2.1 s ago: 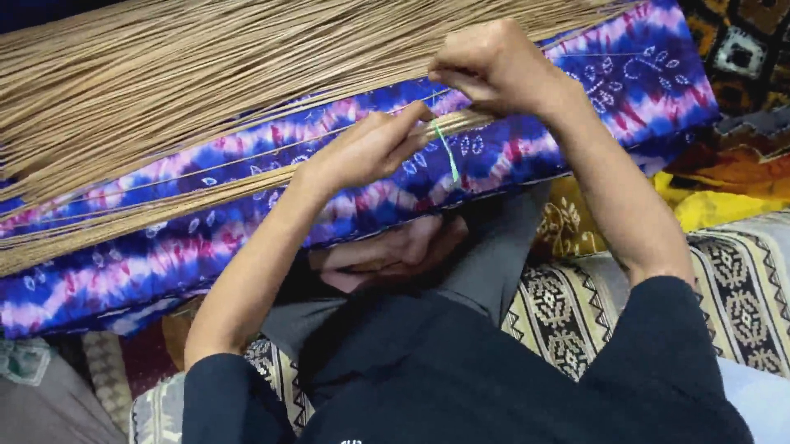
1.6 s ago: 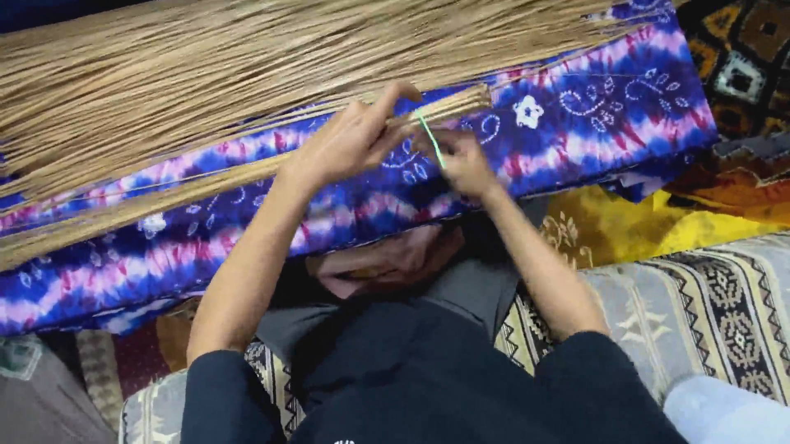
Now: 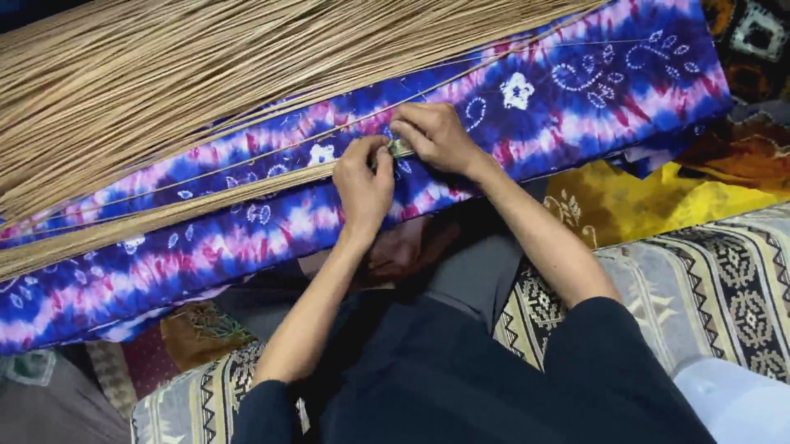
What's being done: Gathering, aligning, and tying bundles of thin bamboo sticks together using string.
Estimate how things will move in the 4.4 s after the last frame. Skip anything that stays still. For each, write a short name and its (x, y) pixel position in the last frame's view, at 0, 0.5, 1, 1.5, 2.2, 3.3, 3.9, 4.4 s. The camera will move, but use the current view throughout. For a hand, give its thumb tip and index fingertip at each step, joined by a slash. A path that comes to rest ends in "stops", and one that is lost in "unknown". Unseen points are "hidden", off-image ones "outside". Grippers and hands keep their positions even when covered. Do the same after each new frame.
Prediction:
left hand: (383, 150)/(390, 143) (393, 146)/(398, 146) (390, 140)/(392, 139) (384, 134)/(379, 126) (386, 131)/(387, 144) (384, 159)/(390, 160) (387, 152)/(392, 160) (381, 147)/(400, 145)
right hand: (393, 123)/(394, 131) (421, 116)/(393, 98) (397, 142)/(392, 116) (395, 140)/(399, 121) (410, 135)/(399, 131) (405, 119)/(410, 126) (397, 114)/(404, 118) (397, 112)/(395, 113)

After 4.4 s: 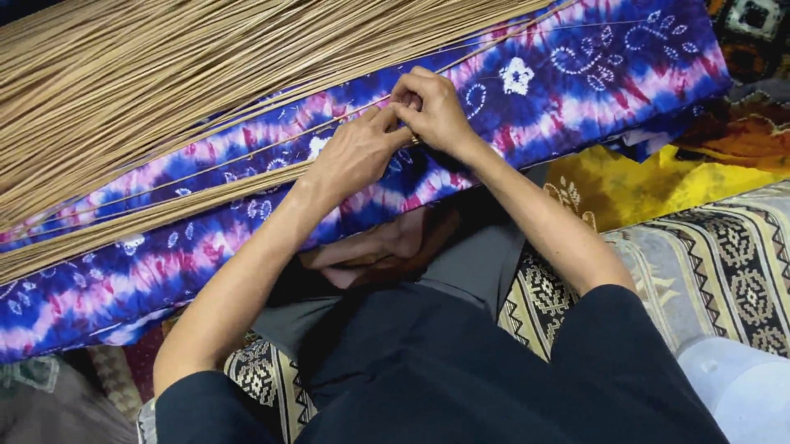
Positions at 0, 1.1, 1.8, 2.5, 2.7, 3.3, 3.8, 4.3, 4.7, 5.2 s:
bundle of thin bamboo sticks: (222, 194) (224, 197) (224, 196) (230, 197) (229, 197) (227, 206) (221, 211) (229, 200) stops
left hand: (382, 139)/(400, 137) (383, 131)/(391, 107) (387, 147)/(396, 138) (387, 139)/(391, 133) (390, 144)/(382, 139) (381, 150)/(394, 149) (390, 165)/(404, 157) (387, 145)/(387, 144) stops
right hand: (396, 103)/(395, 104) (396, 155)/(395, 152) (408, 146)/(410, 150) (405, 155)/(410, 158) (410, 155)/(410, 159) (409, 174)/(395, 171) (388, 137)/(388, 142) (403, 144)/(395, 136) (403, 142)/(392, 129) (395, 141)/(397, 138)

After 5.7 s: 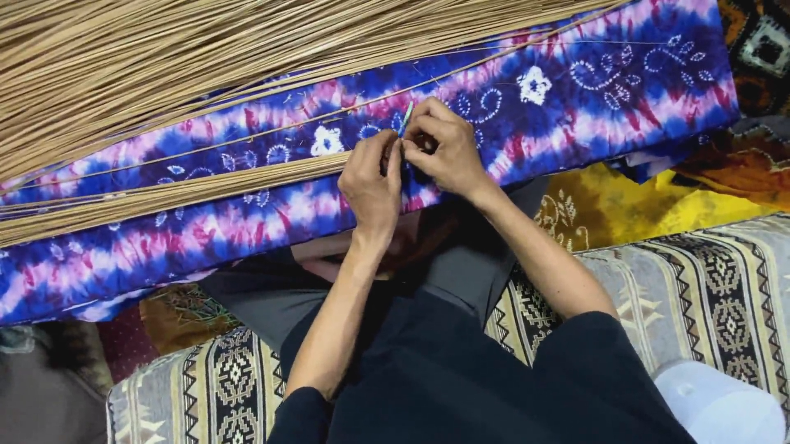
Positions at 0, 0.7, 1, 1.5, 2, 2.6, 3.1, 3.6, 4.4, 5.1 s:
bundle of thin bamboo sticks: (228, 184) (233, 183) (236, 183) (240, 181) (242, 181) (247, 179) (240, 178) (207, 190) (277, 167) (223, 172)
green string: (405, 126) (408, 144) (405, 140) (405, 146) (408, 147) (407, 152) (408, 152) (442, 134) (505, 101) (430, 130)
left hand: (396, 141)/(396, 135) (399, 146)/(399, 151) (399, 146)/(399, 149) (396, 155)/(390, 160) (404, 165)/(401, 173) (405, 169)/(403, 174) (405, 166)/(406, 172) (322, 175)/(324, 157) (285, 165)/(278, 167) (155, 148)/(188, 176)
right hand: (404, 143)/(408, 142) (412, 145)/(412, 142) (407, 144)/(407, 144) (414, 138)/(416, 140) (417, 130)/(418, 133) (417, 126)/(423, 131) (419, 121)/(420, 126) (364, 162)/(358, 148) (371, 128)/(384, 136) (380, 139)/(377, 118)

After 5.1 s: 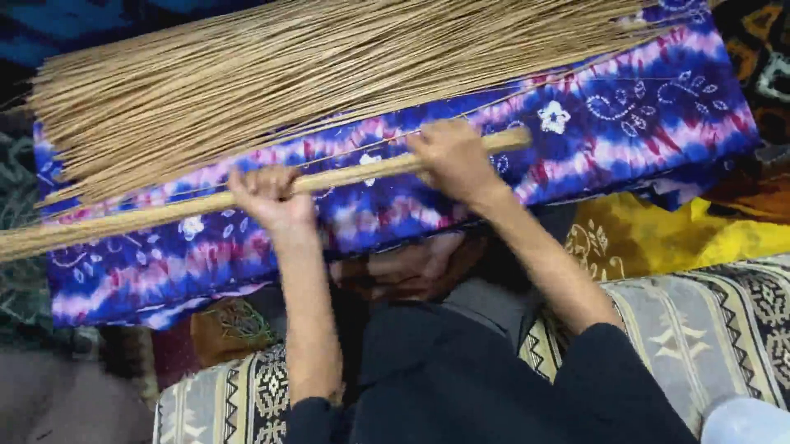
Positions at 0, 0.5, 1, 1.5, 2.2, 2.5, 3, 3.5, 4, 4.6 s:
bundle of thin bamboo sticks: (284, 189) (263, 210) (258, 207) (245, 210) (234, 213) (239, 221) (243, 217) (248, 213) (252, 207) (266, 204)
green string: (460, 157) (428, 171) (428, 183) (401, 183) (390, 186) (391, 167) (397, 174) (396, 179) (402, 178) (428, 172)
left hand: (235, 167)/(257, 192) (229, 190)/(247, 211) (245, 181)/(249, 199) (227, 185)/(242, 206) (235, 187)/(242, 210) (244, 189)/(255, 211) (254, 186)/(264, 208) (253, 184)/(261, 207) (250, 182)/(259, 206) (282, 175)/(289, 198)
right hand: (416, 165)/(414, 146) (542, 119)/(460, 87) (538, 132)/(500, 73) (537, 140)/(512, 65) (549, 141)/(521, 62) (438, 158)/(462, 141) (453, 155)/(452, 161) (454, 165)/(454, 162) (532, 120)/(508, 62) (567, 113)/(517, 51)

